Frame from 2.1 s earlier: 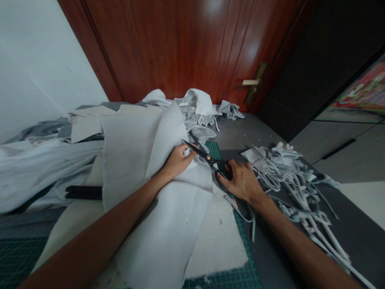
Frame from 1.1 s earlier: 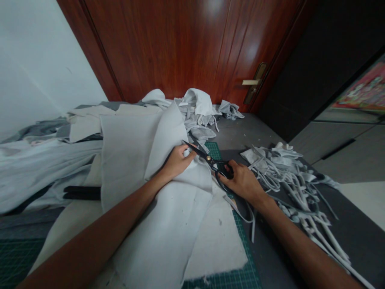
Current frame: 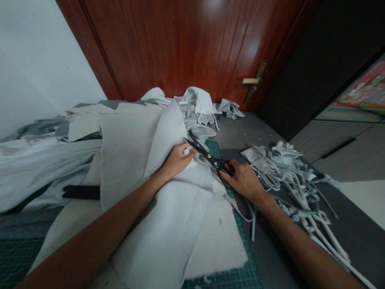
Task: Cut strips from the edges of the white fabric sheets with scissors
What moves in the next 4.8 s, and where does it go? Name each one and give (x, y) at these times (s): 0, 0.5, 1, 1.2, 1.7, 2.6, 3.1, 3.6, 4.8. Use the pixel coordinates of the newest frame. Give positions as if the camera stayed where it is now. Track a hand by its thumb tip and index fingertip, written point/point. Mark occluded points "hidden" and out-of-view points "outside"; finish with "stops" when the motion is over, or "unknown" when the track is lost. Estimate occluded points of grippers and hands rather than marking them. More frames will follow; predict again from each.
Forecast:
left hand: (197, 150)/(200, 150) (199, 150)/(200, 149) (198, 152)/(200, 151) (197, 153)/(200, 153) (200, 154)/(198, 158) (199, 155)/(199, 156) (198, 155)/(200, 156) (198, 154)/(200, 156) (200, 154)/(200, 153)

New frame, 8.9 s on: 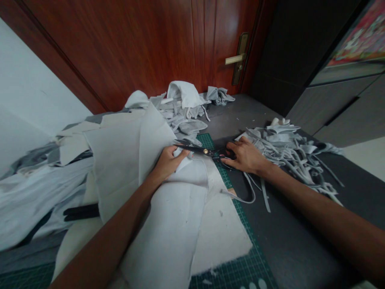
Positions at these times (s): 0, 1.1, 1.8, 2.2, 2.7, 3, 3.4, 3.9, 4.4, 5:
black tailor's scissors: (207, 152) (207, 152) (207, 153) (207, 152) (207, 152) (207, 153) (207, 152) (250, 112) (217, 135) (207, 148)
right hand: (221, 160)/(228, 155) (221, 160)/(228, 156) (220, 161)/(227, 155) (221, 160)/(228, 156) (221, 159)/(228, 154) (220, 161)/(227, 155) (220, 160)/(228, 158) (243, 128)/(242, 142) (223, 158)/(233, 156) (222, 158)/(230, 157)

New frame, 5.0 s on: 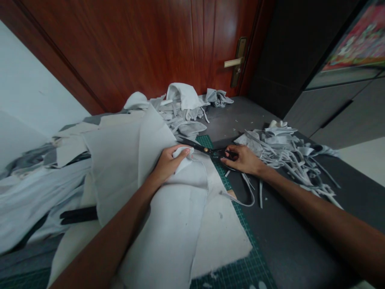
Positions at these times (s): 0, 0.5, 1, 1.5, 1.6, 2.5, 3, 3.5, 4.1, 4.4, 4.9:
black tailor's scissors: (207, 150) (208, 153) (209, 153) (209, 152) (209, 151) (204, 153) stops
left hand: (191, 150)/(191, 150) (190, 148)/(189, 153) (185, 146)/(185, 145) (186, 149)/(186, 147) (187, 149)/(186, 147) (187, 149)/(183, 148) (187, 150)/(182, 146) (184, 150)/(179, 147) (182, 151)/(178, 148) (182, 150)/(179, 148) (183, 149)/(183, 146)
right hand: (222, 160)/(230, 159) (222, 162)/(229, 160) (221, 162)/(229, 158) (221, 161)/(229, 159) (220, 161)/(229, 159) (218, 162)/(225, 160) (217, 163)/(224, 160) stops

